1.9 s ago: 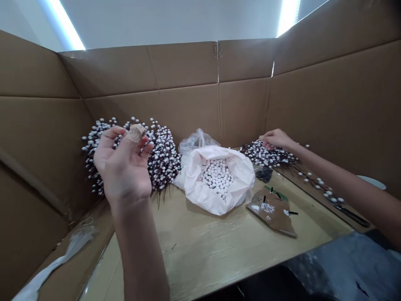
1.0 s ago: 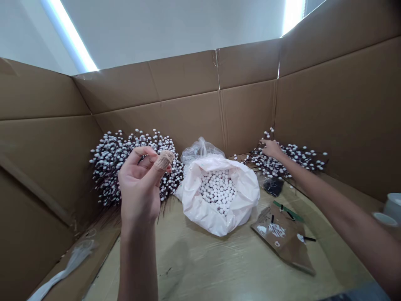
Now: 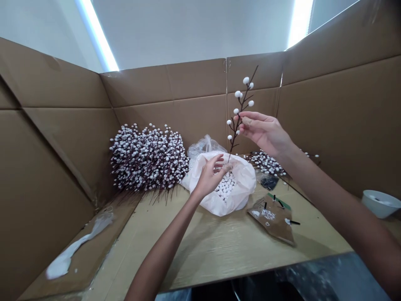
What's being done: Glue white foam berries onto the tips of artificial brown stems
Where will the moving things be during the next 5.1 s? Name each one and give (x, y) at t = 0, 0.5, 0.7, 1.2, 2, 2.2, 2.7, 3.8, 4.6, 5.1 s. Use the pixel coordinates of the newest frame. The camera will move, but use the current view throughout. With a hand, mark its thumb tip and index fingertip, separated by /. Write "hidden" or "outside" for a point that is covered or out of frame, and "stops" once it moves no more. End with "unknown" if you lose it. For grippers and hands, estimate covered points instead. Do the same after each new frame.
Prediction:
brown stem with white berries: (241, 111) (227, 131) (216, 146) (212, 168) (214, 169) stops
left hand: (230, 166)/(226, 155) (234, 183)/(235, 185) (228, 188)/(228, 193) (222, 199)/(223, 207) (224, 201)/(225, 205) stops
right hand: (242, 123)/(240, 117) (232, 135)/(228, 128) (234, 145)/(228, 136) (255, 162)/(250, 159) (267, 163)/(268, 162) (267, 164)/(268, 162) (269, 162)/(263, 160) (266, 165)/(262, 161) stops

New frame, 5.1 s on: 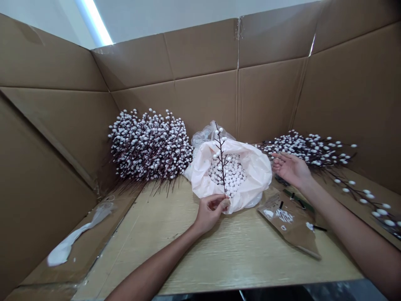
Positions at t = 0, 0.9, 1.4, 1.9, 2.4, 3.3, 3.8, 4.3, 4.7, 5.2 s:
small black glue applicator stick: (320, 228) (320, 228) (320, 228) (320, 228) (320, 228) (322, 225) (321, 224) (319, 226) (323, 226) (297, 211)
right hand: (282, 155)/(275, 153) (285, 154)/(275, 153) (285, 152)/(275, 153) (285, 151)/(276, 152) (306, 179)/(303, 184) (323, 226)/(324, 228) (319, 223)/(319, 225) (320, 227)/(320, 230) (325, 226)/(324, 228) (302, 212)/(297, 212)

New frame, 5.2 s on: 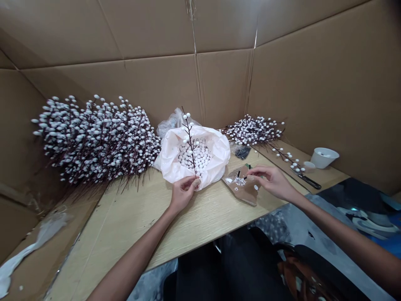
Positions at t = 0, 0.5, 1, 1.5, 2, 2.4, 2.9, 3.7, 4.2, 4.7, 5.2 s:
brown stem with white berries: (191, 142) (192, 143) (192, 145) (192, 146) (192, 145) (193, 145) (193, 145) (197, 144) (202, 144) stops
small black glue applicator stick: (246, 176) (228, 166) (209, 158) (198, 159) (198, 159) (199, 158) (200, 160) (215, 142) stops
right hand: (249, 177)/(247, 178) (232, 166)/(231, 166) (215, 158)/(214, 156) (207, 161)/(202, 161) (208, 163)/(202, 162) (210, 162)/(203, 162) (209, 163)/(204, 162) (222, 147)/(220, 143) (219, 150)/(217, 145) stops

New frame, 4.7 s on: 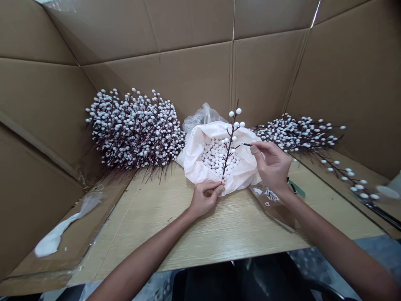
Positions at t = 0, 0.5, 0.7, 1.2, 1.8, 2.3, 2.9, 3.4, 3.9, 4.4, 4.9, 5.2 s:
small black glue applicator stick: (247, 145) (248, 144) (248, 145) (247, 145) (247, 145) (247, 146) (248, 145) (249, 148) (256, 142) (257, 140) (258, 131) (241, 112)
right hand: (253, 151)/(252, 145) (253, 151)/(251, 145) (253, 151)/(252, 146) (254, 151)/(251, 146) (253, 151)/(251, 146) (253, 152)/(251, 147) (254, 151)/(252, 146) (254, 153)/(253, 149) (261, 145)/(262, 142) (262, 144)/(262, 140) (262, 134)/(264, 130) (247, 112)/(247, 110)

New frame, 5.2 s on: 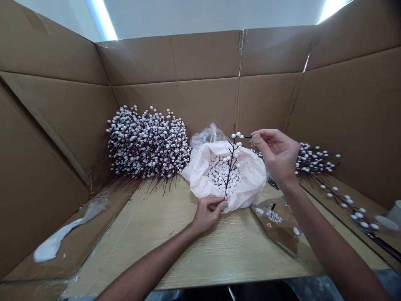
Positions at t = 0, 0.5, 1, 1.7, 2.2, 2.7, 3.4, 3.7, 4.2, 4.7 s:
small black glue applicator stick: (248, 137) (238, 131) (241, 136) (241, 138) (241, 139) (244, 135) (240, 137) (241, 137) (243, 138) (253, 121)
right hand: (253, 137)/(253, 135) (244, 131)/(241, 131) (247, 138)/(241, 139) (248, 139)/(242, 140) (247, 140)/(242, 140) (250, 134)/(246, 134) (247, 139)/(242, 140) (248, 138)/(243, 140) (251, 138)/(245, 139) (263, 122)/(256, 122)

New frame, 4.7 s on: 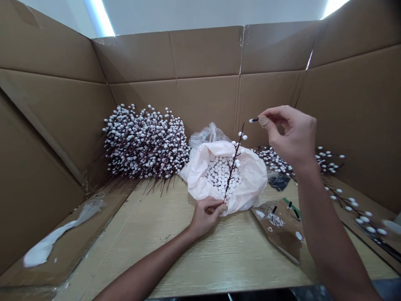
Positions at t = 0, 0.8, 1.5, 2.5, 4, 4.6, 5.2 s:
brown stem with white berries: (234, 161) (239, 163) stops
small black glue applicator stick: (254, 120) (265, 119) (269, 122) stops
right hand: (265, 121)/(258, 121) (275, 115)/(267, 120) (280, 119)/(272, 123) (285, 124)/(272, 123) (278, 123)/(271, 125) stops

